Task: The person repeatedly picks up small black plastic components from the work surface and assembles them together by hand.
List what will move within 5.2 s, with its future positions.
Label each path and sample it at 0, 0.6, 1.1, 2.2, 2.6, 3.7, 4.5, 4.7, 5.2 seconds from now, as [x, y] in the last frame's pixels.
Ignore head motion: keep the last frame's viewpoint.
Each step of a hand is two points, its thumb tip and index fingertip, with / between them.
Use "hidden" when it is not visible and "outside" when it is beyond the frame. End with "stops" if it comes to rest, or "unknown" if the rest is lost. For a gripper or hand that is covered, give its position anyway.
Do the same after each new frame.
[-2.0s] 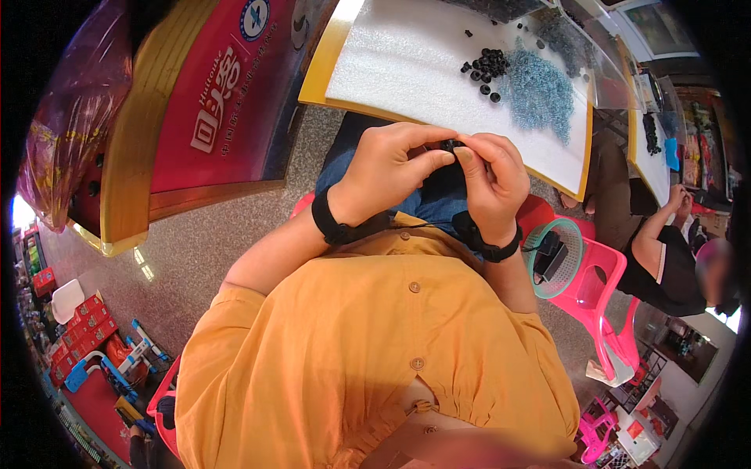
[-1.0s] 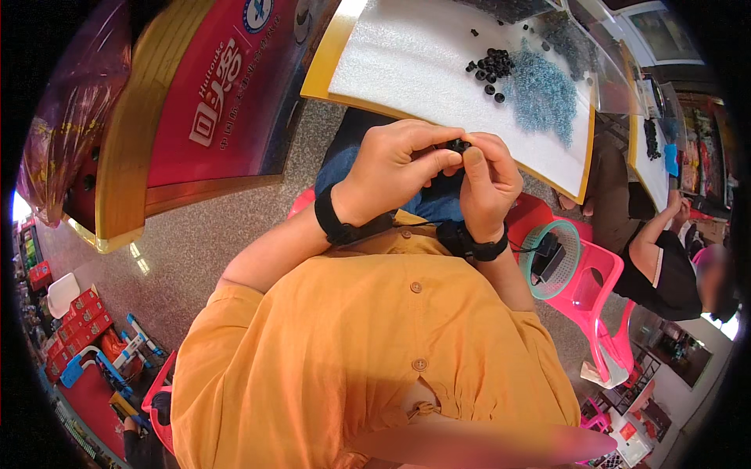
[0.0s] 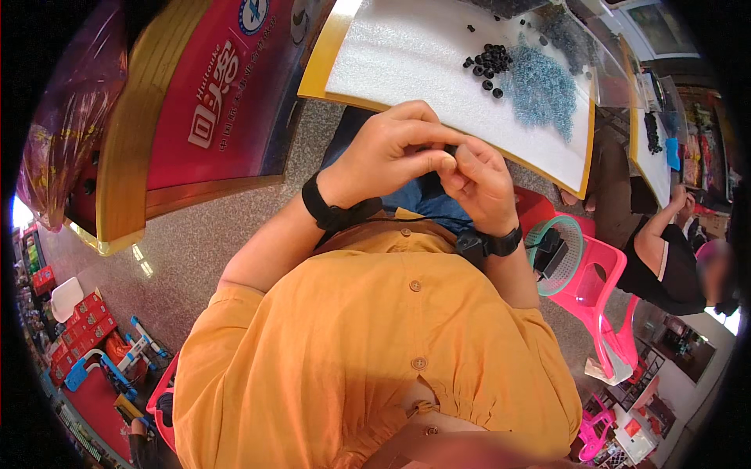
black plastic ring: hidden hidden hidden [430, 122] [427, 120] [432, 110] [434, 112] [445, 125] [451, 136]
small black plastic cap: hidden hidden hidden hidden hidden hidden [466, 89] [471, 135] [470, 147]
left hand: [445, 161]/[459, 140] [445, 145]/[449, 121] [435, 135]/[437, 123] [431, 136]/[437, 111] [430, 133]/[434, 110] [429, 118]/[436, 106] [432, 120]/[438, 106] [444, 135]/[449, 118] [450, 145]/[455, 128]
right hand: [465, 145]/[436, 142] [614, 34]/[609, 26] [492, 41]/[495, 39] [518, 114]/[522, 109] [513, 107]/[510, 103] [476, 53]/[474, 40] [473, 92]/[469, 78] [470, 143]/[474, 127] [467, 156]/[474, 139]

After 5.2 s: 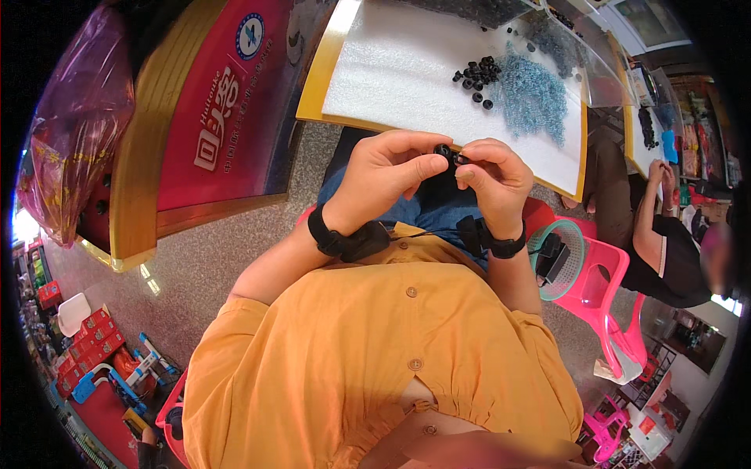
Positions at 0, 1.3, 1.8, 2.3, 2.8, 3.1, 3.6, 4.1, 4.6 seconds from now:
black plastic ring: [442, 151] [443, 171] [444, 166] [444, 165] [443, 157] hidden hidden hidden hidden
small black plastic cap: [461, 159] [450, 174] [453, 169] [452, 168] [450, 157] hidden hidden hidden hidden
left hand: [441, 159]/[446, 143] [443, 184]/[453, 161] [444, 176]/[454, 154] [440, 174]/[453, 154] [439, 168]/[445, 145] [435, 159]/[440, 137] [428, 144]/[433, 132] [428, 148]/[433, 138] [431, 153]/[435, 144]
right hand: [459, 169]/[465, 152] [452, 169]/[438, 170] [468, 165]/[433, 157] [463, 164]/[434, 160] [453, 164]/[451, 151] [489, 121]/[482, 119] [445, 158]/[442, 157] [424, 194]/[423, 188] [419, 193]/[421, 182]

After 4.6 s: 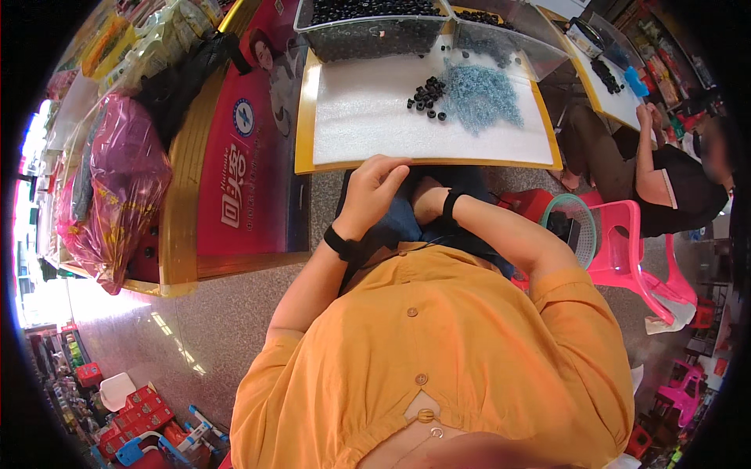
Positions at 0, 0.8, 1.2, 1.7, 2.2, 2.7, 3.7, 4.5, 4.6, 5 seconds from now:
left hand: [404, 171]/[407, 163] [354, 144]/[362, 135] [357, 151]/[365, 144] [371, 159]/[379, 155] [389, 173]/[396, 171] [355, 163]/[367, 162] [293, 293]/[304, 288] [272, 317]/[285, 313] [271, 317]/[284, 311] [264, 319]/[277, 312]
right hand: [420, 217]/[419, 208] [422, 225]/[422, 223] [416, 241]/[414, 237] [411, 244]/[409, 242] [413, 237]/[410, 235] [453, 187]/[453, 182] [413, 202]/[414, 200] [397, 193]/[400, 188] [403, 192]/[410, 192] [427, 168]/[431, 168]

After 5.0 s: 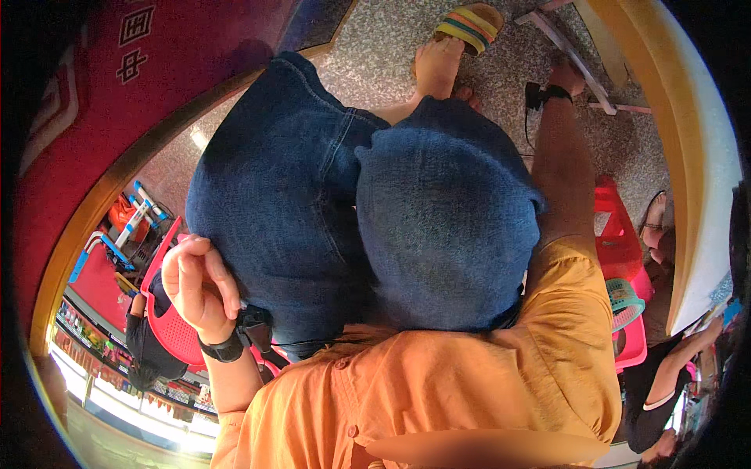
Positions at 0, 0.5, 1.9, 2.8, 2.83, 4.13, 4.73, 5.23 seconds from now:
pink plastic chair: [262, 392] [262, 392] [262, 392] [262, 392] [262, 392] [262, 392] [408, 375] [395, 304]
left hand: [175, 255]/[199, 235] [165, 259]/[185, 238] [206, 211]/[229, 185] [262, 132]/[319, 89] [257, 131]/[314, 85] [213, 32]/[247, 4] [239, 160]/[258, 138] [285, 218]/[295, 232]
right hand: [573, 57]/[575, 60] [503, 172]/[523, 162] unknown

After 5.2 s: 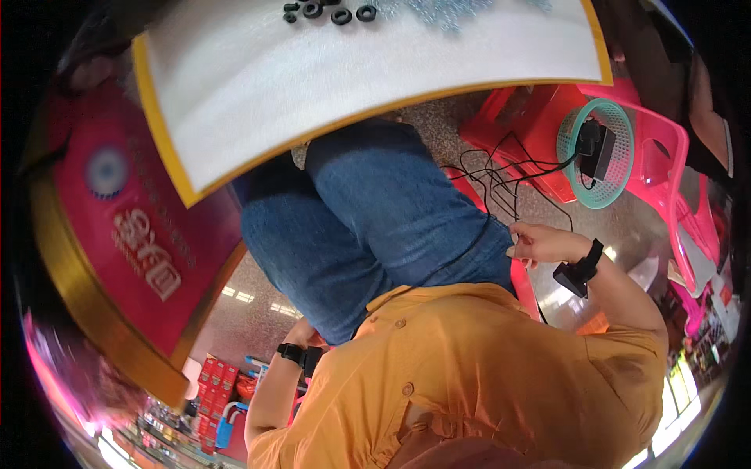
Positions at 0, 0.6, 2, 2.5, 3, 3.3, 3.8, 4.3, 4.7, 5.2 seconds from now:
black plastic ring: [341, 16] [341, 16] [341, 16] [341, 16] [349, 16] [338, 42] [320, 99] [295, 85] stops
pink plastic chair: [422, 305] [407, 282] [398, 234] [531, 222] stops
left hand: [328, 301]/[344, 307] [285, 257]/[302, 255] [269, 203]/[285, 197] [227, 205]/[245, 194] [295, 88]/[323, 62] [344, 78]/[332, 48] [339, 101]/[327, 69] [323, 87]/[313, 60] [323, 85]/[319, 58] [325, 84]/[319, 56]
right hand: [510, 253]/[511, 243] [506, 251]/[505, 218] [522, 203]/[520, 185] [517, 140]/[517, 133] [372, 15]/outside [340, 24]/[354, 20] [350, 78]/[352, 99] [444, 34]/[435, 21] [435, 35]/[419, 25] [416, 33]/[411, 23]

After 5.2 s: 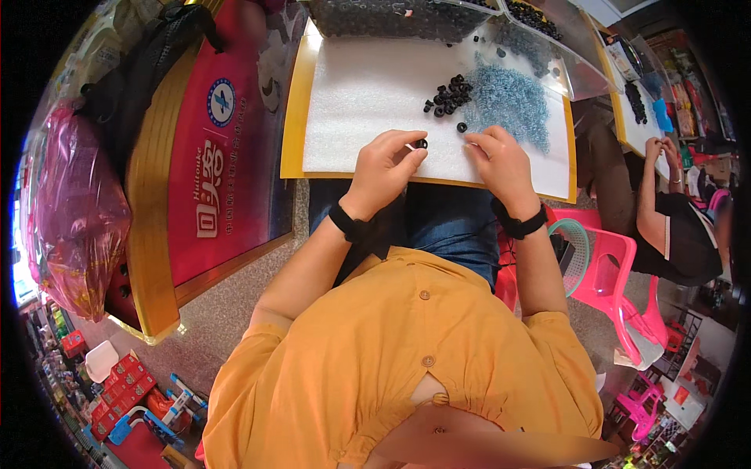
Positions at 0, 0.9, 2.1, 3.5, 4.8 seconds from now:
black plastic ring: [420, 144] [425, 154] [419, 138] [434, 151] [443, 164]
small black plastic cap: hidden hidden [445, 159] [461, 163] [459, 161]
left hand: [420, 153]/[423, 136] [429, 160]/[433, 144] [418, 148]/[423, 129] [431, 160]/[436, 142] [441, 174]/[446, 152]
right hand: [472, 146]/[471, 139] [437, 147]/[437, 148] [456, 154]/[437, 145] [462, 174]/[469, 153] [460, 170]/[461, 155]

